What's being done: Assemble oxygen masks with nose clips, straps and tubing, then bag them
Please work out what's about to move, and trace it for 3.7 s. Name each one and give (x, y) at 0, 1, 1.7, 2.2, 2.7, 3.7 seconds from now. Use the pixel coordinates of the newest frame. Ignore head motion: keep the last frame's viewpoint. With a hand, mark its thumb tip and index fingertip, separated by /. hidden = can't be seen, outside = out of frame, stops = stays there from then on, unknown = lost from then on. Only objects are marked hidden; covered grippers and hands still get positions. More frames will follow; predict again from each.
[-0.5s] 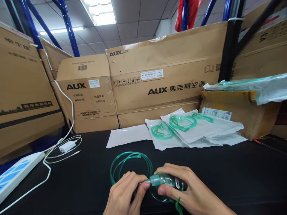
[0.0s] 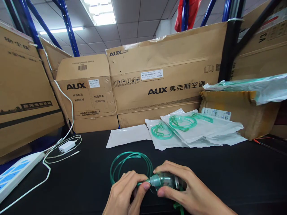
clear green oxygen mask with strap: (166, 181) (164, 180) (163, 179) (166, 179) (166, 181) (162, 204)
left hand: (145, 182)/(148, 184) (148, 185)/(151, 186) (146, 182)/(151, 184) (147, 183)/(148, 175) (146, 183)/(149, 182) (142, 181)/(142, 202)
right hand: (153, 191)/(153, 180) (155, 192)/(152, 176) (155, 187)/(151, 172) (154, 187)/(155, 177) (154, 186)/(158, 184) (147, 214)/(143, 194)

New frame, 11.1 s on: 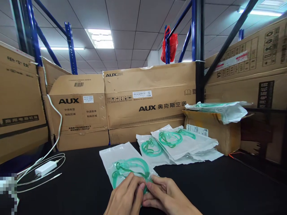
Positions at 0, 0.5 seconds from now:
left hand: (140, 184)/(146, 189) (136, 193)/(137, 173)
right hand: (145, 179)/(142, 184) (152, 179)/(148, 174)

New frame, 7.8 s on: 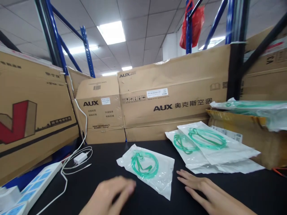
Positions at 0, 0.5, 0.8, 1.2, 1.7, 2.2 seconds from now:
white and clear pouch: (148, 168) (149, 167) (150, 173) (149, 169) (138, 149) (139, 149)
green oxygen mask with coiled tubing: (144, 164) (144, 163) (146, 168) (158, 176) (172, 186) (155, 185)
left hand: (128, 174)/(133, 171) (131, 159)/(133, 153) (131, 164)/(133, 156) (132, 166)/(132, 158) (142, 154)/(141, 148) (149, 150)/(147, 147)
right hand: (185, 186)/(176, 177) (174, 183)/(166, 173) (162, 185)/(151, 170) (176, 194)/(167, 181) outside/(167, 203) (169, 194)/(155, 182)

